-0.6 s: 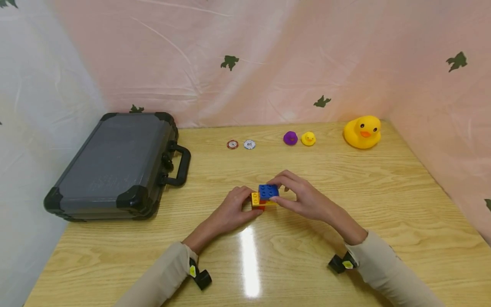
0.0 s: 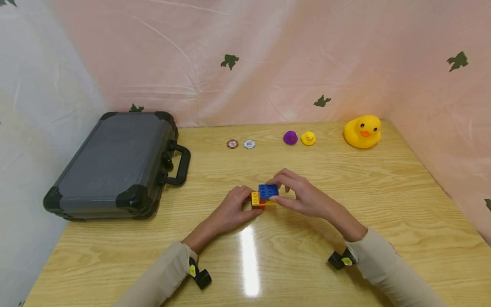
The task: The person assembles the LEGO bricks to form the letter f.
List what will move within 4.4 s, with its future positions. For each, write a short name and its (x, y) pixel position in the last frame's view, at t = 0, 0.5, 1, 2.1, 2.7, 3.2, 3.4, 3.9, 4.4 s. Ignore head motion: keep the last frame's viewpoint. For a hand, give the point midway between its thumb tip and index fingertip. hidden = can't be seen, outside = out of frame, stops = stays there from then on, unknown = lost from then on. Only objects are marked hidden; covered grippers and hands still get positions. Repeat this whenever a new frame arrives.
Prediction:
red, yellow and blue LEGO assembly: (264, 196) (264, 196) (264, 196) (264, 197) (264, 197) (265, 197) (264, 195) (263, 188) (261, 182)
left hand: (261, 205) (261, 205) (261, 205) (261, 205) (254, 200) (253, 199) (253, 198) (254, 189) (253, 183)
right hand: (270, 193) (271, 193) (272, 193) (278, 200) (278, 200) (277, 200) (277, 199) (275, 188) (273, 181)

